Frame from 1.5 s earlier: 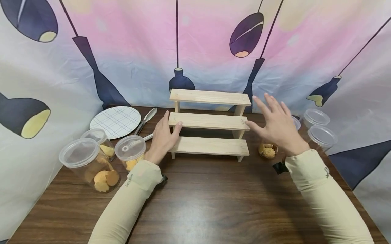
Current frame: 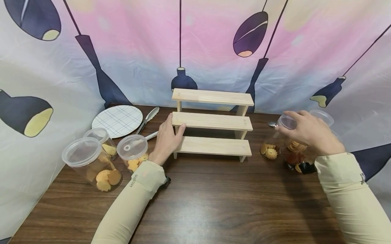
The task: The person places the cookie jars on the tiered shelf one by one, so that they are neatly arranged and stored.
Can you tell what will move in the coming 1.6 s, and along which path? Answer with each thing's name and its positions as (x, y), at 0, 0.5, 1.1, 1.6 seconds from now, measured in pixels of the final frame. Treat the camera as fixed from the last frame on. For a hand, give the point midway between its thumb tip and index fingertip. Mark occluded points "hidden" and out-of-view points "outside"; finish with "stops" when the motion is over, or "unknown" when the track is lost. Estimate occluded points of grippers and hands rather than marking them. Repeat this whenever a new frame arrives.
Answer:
clear jar of golden cookies: (279, 137) (279, 137) (281, 126) (281, 102)
right hand: (276, 120) (276, 120) (280, 107) (281, 76)

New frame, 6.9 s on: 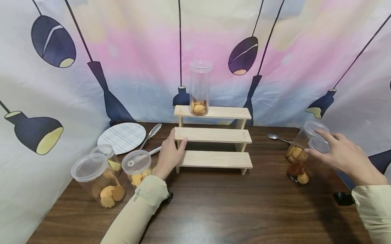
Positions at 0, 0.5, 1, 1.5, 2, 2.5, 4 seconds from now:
clear jar of dark brown and golden cookies: (309, 161) (309, 161) (309, 162) (309, 160) (308, 144) (298, 124) (230, 89)
right hand: (308, 138) (308, 140) (308, 142) (309, 141) (310, 125) (299, 101) (227, 61)

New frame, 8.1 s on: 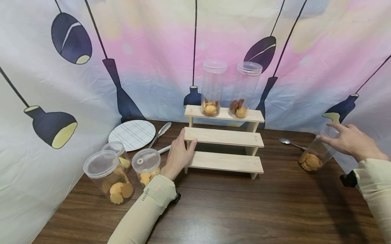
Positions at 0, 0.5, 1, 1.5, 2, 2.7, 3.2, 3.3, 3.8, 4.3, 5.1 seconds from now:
clear jar of swirled butter cookies: (320, 148) (321, 148) (320, 148) (320, 148) (315, 140) (296, 125) (273, 118) (269, 118) (241, 115) (218, 116) (211, 115)
right hand: (322, 128) (322, 130) (322, 130) (320, 129) (314, 119) (292, 99) (265, 94) (259, 94) (231, 94) (206, 97) (200, 96)

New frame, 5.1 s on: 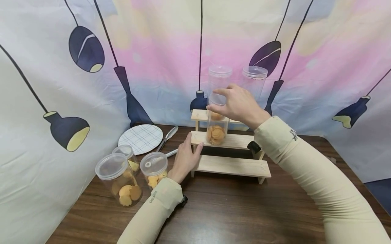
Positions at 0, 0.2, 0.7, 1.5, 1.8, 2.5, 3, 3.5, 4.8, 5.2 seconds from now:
right hand: (206, 99) (206, 98) (205, 98) (235, 93) (261, 105) (272, 134) (264, 137) stops

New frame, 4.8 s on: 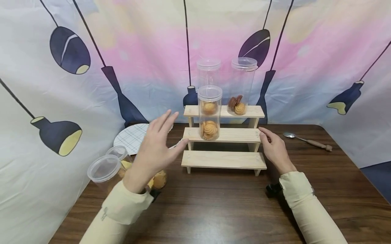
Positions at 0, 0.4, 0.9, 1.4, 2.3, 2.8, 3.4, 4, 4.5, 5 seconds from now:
clear jar of flat round biscuits: (110, 176) (110, 176) (110, 176) (118, 180) (118, 181) (117, 181) (122, 185) (157, 185) (194, 177) (221, 159)
left hand: (177, 127) (139, 137) (114, 154) (115, 162) (115, 165) (114, 164) (119, 169) (157, 172) (198, 164) (228, 146)

